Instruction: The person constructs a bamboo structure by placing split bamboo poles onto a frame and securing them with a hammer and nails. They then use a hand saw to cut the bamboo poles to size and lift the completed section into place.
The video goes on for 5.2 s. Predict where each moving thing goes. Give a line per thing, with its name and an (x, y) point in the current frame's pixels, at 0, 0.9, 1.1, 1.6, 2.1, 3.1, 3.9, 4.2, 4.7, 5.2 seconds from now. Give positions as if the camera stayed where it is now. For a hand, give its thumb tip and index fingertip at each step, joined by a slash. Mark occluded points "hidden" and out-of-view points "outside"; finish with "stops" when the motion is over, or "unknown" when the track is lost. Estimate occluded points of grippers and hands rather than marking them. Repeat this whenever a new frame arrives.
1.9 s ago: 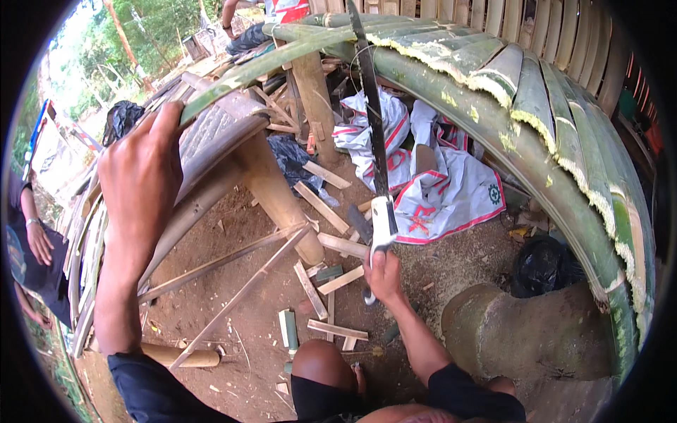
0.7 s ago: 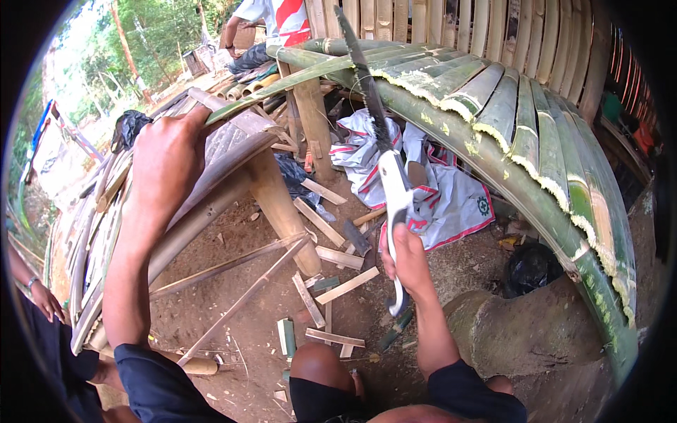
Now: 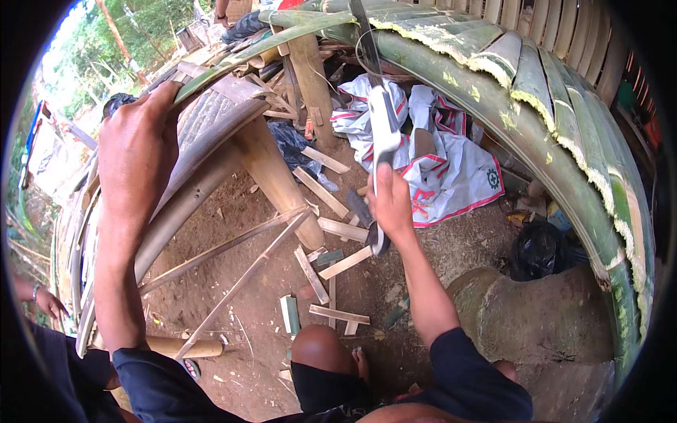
hand saw with white and black handle: (380, 104) (428, 178) (403, 119) (374, 75) (385, 120) (365, 81) (395, 150) (387, 155) (368, 77) (369, 82)
green split bamboo slat: hidden hidden hidden hidden hidden (248, 64) (248, 64) (264, 56) (271, 46) (267, 46)
left hand: (175, 104)/(175, 96) (179, 109)/(178, 97) (176, 111)/(178, 98) (170, 110)/(177, 95) (188, 82)/(174, 102) (189, 76)/(185, 94) (213, 90)/(179, 40) (206, 101)/(186, 104) (193, 100)/(185, 100) (193, 98)/(185, 100)
right hand: (385, 158)/(372, 180) (418, 244)/(402, 254) (402, 192)/(389, 210) (377, 146)/(370, 169) (385, 179)/(376, 199) (370, 127)/(361, 158) (393, 182)/(382, 202) (385, 197)/(378, 216) (375, 149)/(367, 173) (376, 137)/(365, 159)

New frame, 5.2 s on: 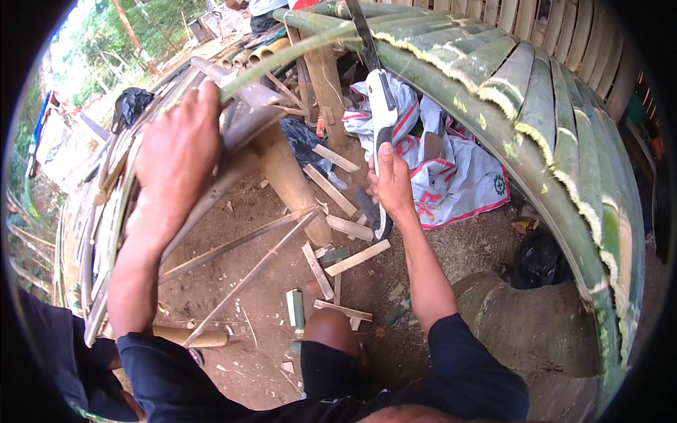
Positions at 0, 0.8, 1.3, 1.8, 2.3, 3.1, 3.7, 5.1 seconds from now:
hand saw with white and black handle: (380, 93) (391, 167) (377, 95) (391, 169) (373, 92) (375, 88) (420, 226) hidden
green split bamboo slat: (281, 57) (281, 60) (284, 59) (286, 65) (281, 61) (281, 66) (268, 102) hidden
left hand: (207, 107)/(199, 108) (204, 105)/(197, 106) (202, 110)/(199, 107) (210, 117)/(207, 113) (210, 119)/(207, 116) (227, 112)/(214, 104) (214, 119)/(205, 100) (252, 332)/(262, 338)
right hand: (385, 148)/(373, 168) (384, 203)/(380, 220) (387, 164)/(379, 190) (390, 205)/(379, 213) (379, 162)/(373, 178) (384, 154)/(376, 179) (426, 270)/(421, 284) outside

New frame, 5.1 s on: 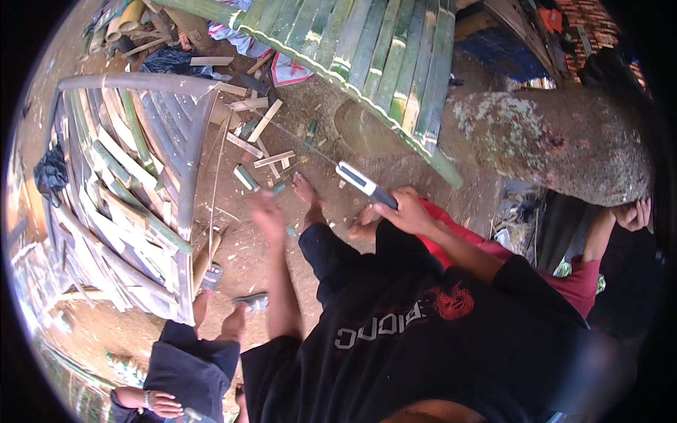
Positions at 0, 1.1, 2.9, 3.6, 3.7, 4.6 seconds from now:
hand saw with white and black handle: (344, 171) (380, 20) stops
green split bamboo slat: hidden hidden (129, 243) (235, 290) (222, 284) hidden
left hand: (266, 193)/(268, 194) (291, 262)/(301, 268) (149, 243)/(147, 247) (206, 304)/(213, 280) (180, 289)/(190, 262) unknown
right hand: (378, 205)/(386, 202) (393, 70)/(402, 51) (337, 223)/(336, 222) (264, 272)/(265, 245) (260, 284)/(257, 265) unknown

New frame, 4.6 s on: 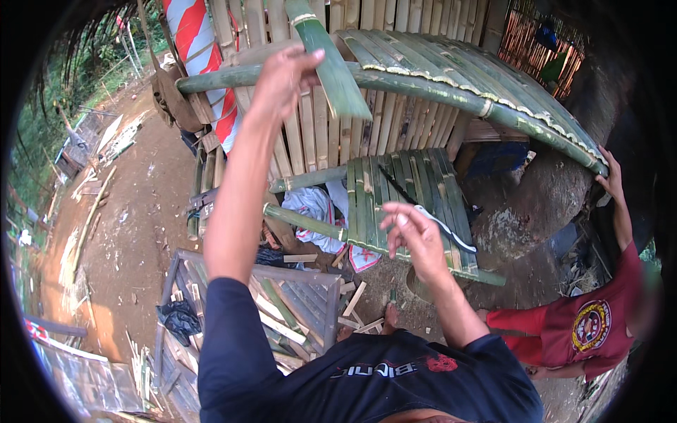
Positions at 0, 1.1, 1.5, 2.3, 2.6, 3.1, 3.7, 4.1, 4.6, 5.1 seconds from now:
green split bamboo slat: (328, 61) (318, 45) (318, 54) (330, 53) (331, 47) (330, 50) (333, 52) (326, 55) (325, 51) (280, 236)
left hand: (327, 56)/(326, 52) (324, 45)/(322, 50) (321, 41)/(325, 50) (317, 49)/(318, 55) (326, 45)/(333, 51) (332, 45)/(333, 51) (332, 46)/(331, 52) (326, 47)/(326, 54) (325, 38)/(330, 45) (292, 256)/(303, 238)
right hand: (403, 218)/(388, 208) (405, 216)/(398, 220) (389, 248)/(385, 249) (394, 257)/(391, 257) (402, 267)/(402, 265) (474, 234)/(471, 222) unknown

